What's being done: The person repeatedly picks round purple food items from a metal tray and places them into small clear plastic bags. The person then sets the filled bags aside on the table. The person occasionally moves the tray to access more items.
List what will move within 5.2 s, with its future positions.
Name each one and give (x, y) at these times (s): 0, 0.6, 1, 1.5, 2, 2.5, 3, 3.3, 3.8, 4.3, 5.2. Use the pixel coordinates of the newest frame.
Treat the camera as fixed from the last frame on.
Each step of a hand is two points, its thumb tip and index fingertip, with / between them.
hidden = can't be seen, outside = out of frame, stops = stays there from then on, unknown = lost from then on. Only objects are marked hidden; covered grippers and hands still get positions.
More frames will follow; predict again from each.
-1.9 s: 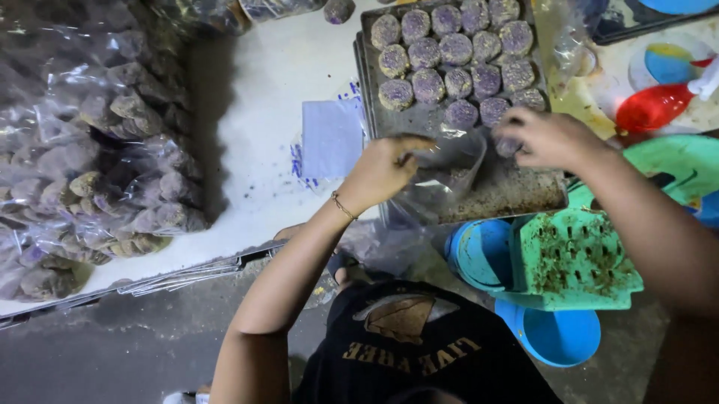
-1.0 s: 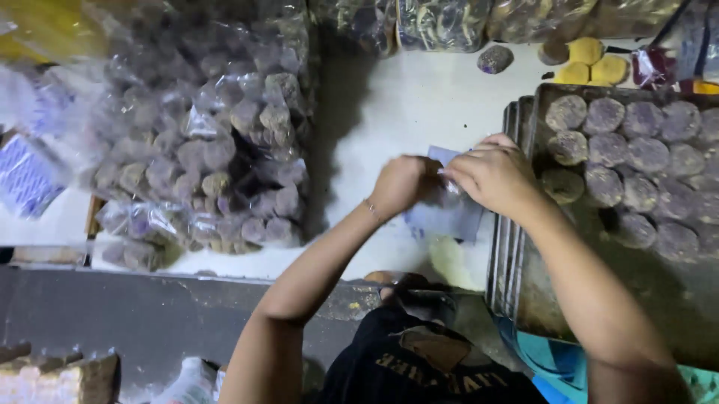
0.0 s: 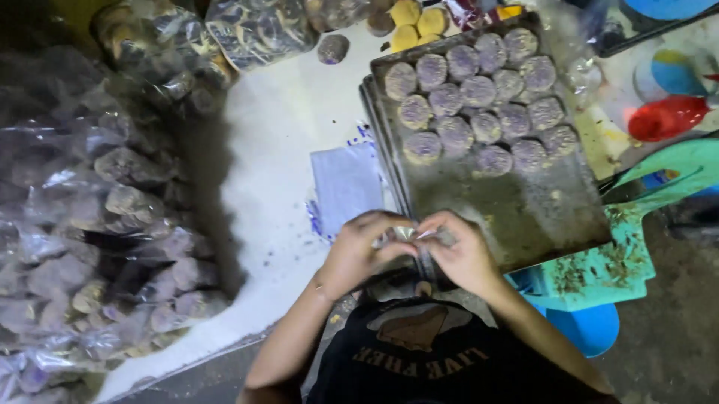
clear plastic bag: (409, 238) (470, 263) (480, 267) (462, 273) (461, 273) (486, 244) (408, 247) (370, 226) (271, 185) (229, 125) (185, 99)
round purple bun: (493, 160) (491, 161) (485, 205) (485, 205) (485, 205) hidden hidden hidden hidden hidden hidden
round purple bun: (528, 155) (528, 155) (530, 156) (574, 135) (544, 137) hidden hidden hidden hidden hidden hidden
round purple bun: (559, 140) (559, 140) (559, 140) (579, 140) (551, 144) hidden hidden hidden hidden hidden hidden
round purple bun: (421, 147) (421, 147) (421, 147) (421, 147) (421, 147) (421, 147) (415, 144) (408, 111) hidden hidden hidden
round purple bun: (454, 135) (454, 135) (454, 135) (454, 135) (454, 135) (454, 135) (435, 120) (422, 109) hidden hidden hidden
left hand: (420, 253)/(416, 227) (417, 253)/(419, 260) (412, 269)/(427, 262) (403, 259)/(428, 261) (414, 264)/(440, 252) (460, 243)/(467, 202) (377, 236)/(382, 187) (353, 217)/(355, 176) (268, 176)/(274, 155) (214, 127)/(218, 131) (349, 210)/(352, 209)
right hand: (421, 241)/(419, 229) (498, 175)/(481, 171) (500, 189)/(501, 166) (558, 149)/(571, 123) (527, 156)/(579, 122) (476, 238)/(461, 231) (438, 152)/(411, 149) (416, 145)/(402, 93) (287, 172)/(314, 177) (346, 160)/(336, 154) (361, 211)/(360, 204)

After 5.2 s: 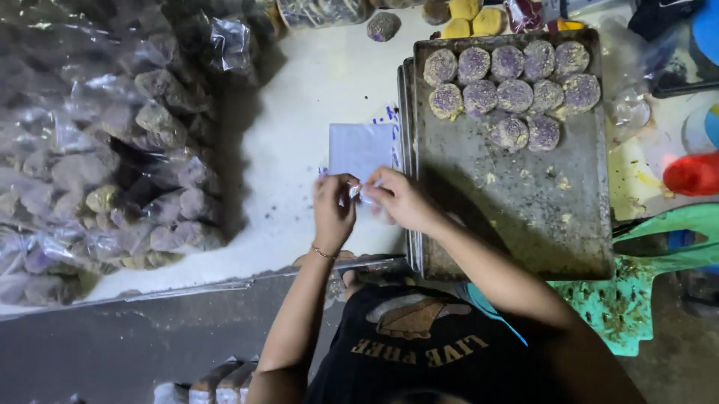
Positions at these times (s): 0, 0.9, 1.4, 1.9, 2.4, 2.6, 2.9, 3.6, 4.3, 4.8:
clear plastic bag: (359, 196) (376, 248) (402, 239) (378, 233) (387, 237) (392, 244) (408, 238) (426, 159) (362, 159) (363, 162)
round purple bun: (511, 134) (511, 134) (511, 134) (506, 128) (613, 95) (588, 88) (535, 115) hidden hidden hidden
round purple bun: (544, 132) (544, 132) (544, 132) (528, 134) (618, 100) (593, 92) (543, 120) hidden hidden hidden
round purple bun: (446, 101) (456, 147) (457, 150) (457, 150) (457, 150) (457, 150) (457, 150) (414, 154) hidden hidden
round purple bun: (581, 92) (581, 92) (581, 92) (581, 92) (581, 92) (578, 94) (553, 112) hidden hidden hidden
round purple bun: (440, 67) (440, 67) (440, 67) (440, 67) (440, 67) (440, 67) (440, 67) (440, 67) (455, 39) hidden
round purple bun: (473, 64) (473, 64) (473, 64) (473, 64) (473, 64) (473, 64) (473, 64) (473, 64) (468, 50) hidden
left hand: (357, 188)/(361, 187) (374, 254)/(366, 231) (392, 221)/(396, 216) (350, 215)/(367, 205) (346, 242)/(362, 221) (354, 247)/(374, 225) (363, 233)/(390, 208) (451, 199)/(482, 164) (341, 160)/(361, 127) (350, 148)/(357, 117)
right hand: (369, 192)/(370, 184) (444, 162)/(462, 149) (418, 191)/(408, 191) (509, 138)/(528, 110) (583, 95)/(609, 89) (566, 108)/(597, 70) (529, 112)/(553, 84) (424, 184)/(415, 174) (466, 62)/(454, 14) (368, 156)/(365, 148)

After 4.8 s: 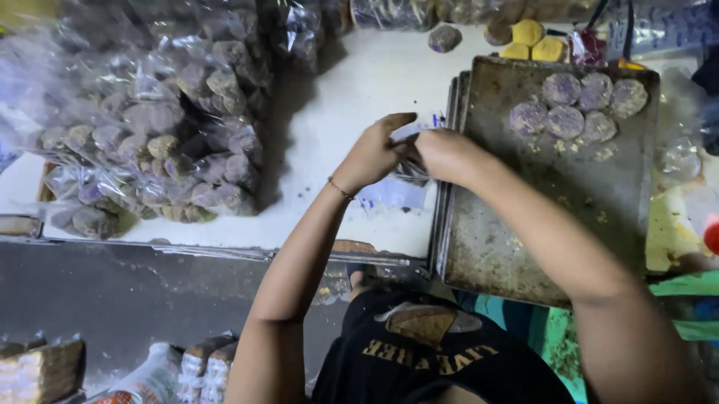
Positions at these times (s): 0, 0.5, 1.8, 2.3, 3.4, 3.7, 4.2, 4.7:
clear plastic bag: (411, 159) (385, 153) (306, 74) stops
clear plastic bag: hidden hidden (427, 220) (400, 232) (404, 217) (434, 207) (477, 176) (429, 175)
round purple bun: (528, 118) (528, 118) (528, 118) (496, 170) (496, 178) (496, 178) (467, 166) hidden
round purple bun: (564, 121) (564, 121) (564, 121) (564, 121) (617, 135) (502, 173) hidden hidden
round purple bun: (599, 127) (599, 127) (599, 127) (599, 127) (628, 136) (506, 178) hidden hidden
round purple bun: (562, 90) (562, 90) (562, 90) (562, 90) (609, 136) (500, 170) hidden hidden
left hand: (402, 145)/(414, 117) (355, 125)/(356, 125) (387, 235)/(392, 211) (366, 223)/(382, 215) (384, 195)/(404, 198) (418, 197)/(447, 185) (492, 202)/(522, 172) (414, 172)/(433, 137)
right hand: (415, 156)/(414, 148) (389, 131)/(380, 126) (442, 196)/(435, 194) (490, 163)/(503, 158) (593, 136)/(655, 117) (489, 189)/(503, 160) (469, 196)/(463, 184) (599, 122)/(584, 86)

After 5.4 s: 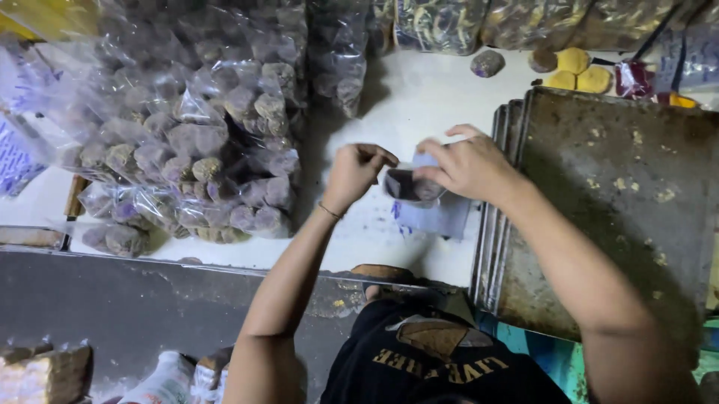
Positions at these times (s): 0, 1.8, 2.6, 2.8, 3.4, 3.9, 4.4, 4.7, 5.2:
metal baking tray: (618, 219) (385, 184) outside outside outside outside hidden hidden hidden
clear plastic bag: (413, 183) hidden hidden hidden hidden hidden (345, 113) stops
clear plastic bag: hidden (238, 363) (82, 402) (56, 401) outside (64, 374) (221, 381) (330, 321) (466, 321)
left hand: (387, 160)/(399, 154) (236, 375)/(234, 371) outside/(59, 398) outside/(32, 401) outside (72, 369)/(82, 360) (241, 335)/(254, 344) (328, 292)/(348, 303) (441, 294)/(469, 299)
right hand: (418, 171)/(422, 164) (448, 324)/(461, 323) outside outside outside (112, 377)/(109, 394) outside (469, 274)/(502, 275) (562, 286)/(567, 286)

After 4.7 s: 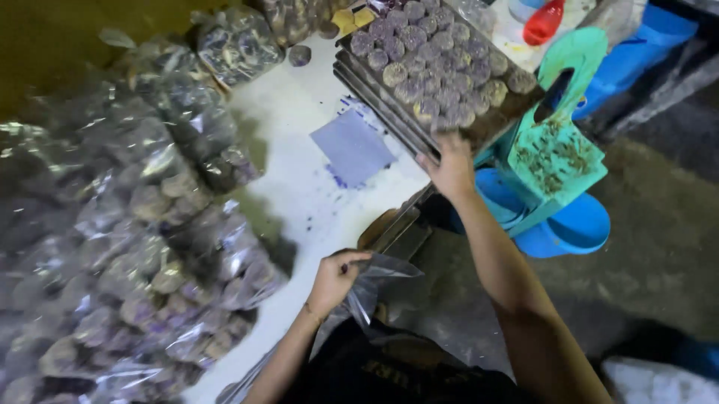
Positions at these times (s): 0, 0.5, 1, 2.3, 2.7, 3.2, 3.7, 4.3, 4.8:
clear plastic bag: (376, 283) (445, 189) (481, 182) (450, 169) (443, 130) (446, 156) (454, 167) (310, 186) (276, 181)
round purple bun: (520, 81) (520, 81) (502, 90) hidden hidden hidden hidden hidden hidden
round purple bun: hidden (453, 127) (453, 127) (439, 149) hidden hidden hidden hidden hidden
round purple bun: hidden (463, 109) (463, 109) (463, 109) (463, 109) (451, 117) (434, 130) hidden hidden
round purple bun: hidden (479, 97) (479, 97) (479, 97) (479, 97) (461, 111) (439, 128) hidden hidden
left hand: (353, 268)/(373, 255) (417, 188)/(434, 172) (465, 184)/(469, 171) (449, 136)/(451, 116) (477, 122)/(494, 94) (449, 165)/(430, 134) (441, 154)/(416, 127) (325, 245)/(295, 246) (336, 214)/(331, 218)
right hand: (418, 161)/(433, 140) (467, 124)/(469, 122) (499, 99)/(503, 73) (458, 153)/(435, 138) (438, 169)/(421, 158) (476, 113)/(455, 127) (444, 146)/(435, 123) (292, 173)/(292, 187) (355, 231)/(348, 228)

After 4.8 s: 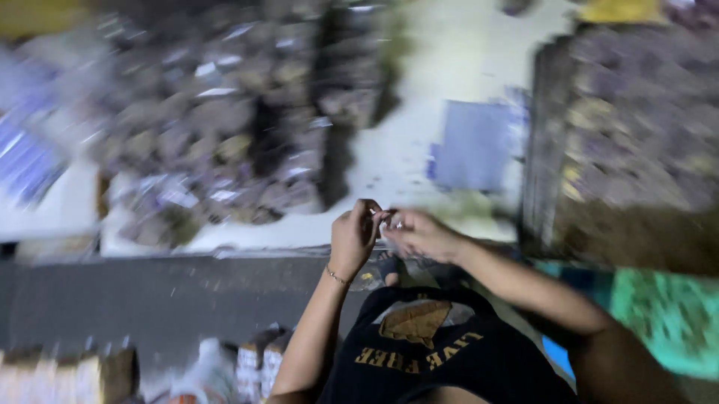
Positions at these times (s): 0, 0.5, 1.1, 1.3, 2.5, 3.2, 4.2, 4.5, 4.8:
clear plastic bag: (371, 129) (349, 99) stops
clear plastic bag: (388, 230) (500, 238) (523, 279) (526, 282) (474, 219) (516, 210) (337, 125) (353, 125) (353, 125)
clear plastic bag: hidden hidden hidden hidden hidden hidden hidden (479, 143) (474, 163)
round purple bun: hidden (576, 173) (561, 220) (561, 220) hidden hidden hidden hidden hidden
round purple bun: (692, 191) (692, 191) (681, 210) (653, 184) hidden hidden hidden hidden hidden
round purple bun: (587, 146) (587, 146) (587, 146) (587, 146) (587, 146) (550, 137) hidden hidden hidden
round purple bun: (593, 114) (593, 114) (593, 114) (593, 114) (593, 114) (569, 136) hidden hidden hidden
left hand: (386, 214)/(380, 212) (453, 222)/(469, 212) (464, 266)/(475, 254) (467, 269)/(475, 258) (472, 226)/(482, 211) (478, 214)/(486, 183) (332, 122)/(336, 112) (467, 178)/(478, 177) (473, 154)/(485, 151)
right hand: (388, 241)/(385, 233) (579, 200)/(567, 182) (666, 216)/(694, 197) (645, 199)/(673, 177) (471, 226)/(461, 216) (542, 163)/(549, 132) (541, 188)/(540, 181) (534, 182)/(533, 173) (484, 159)/(494, 149)

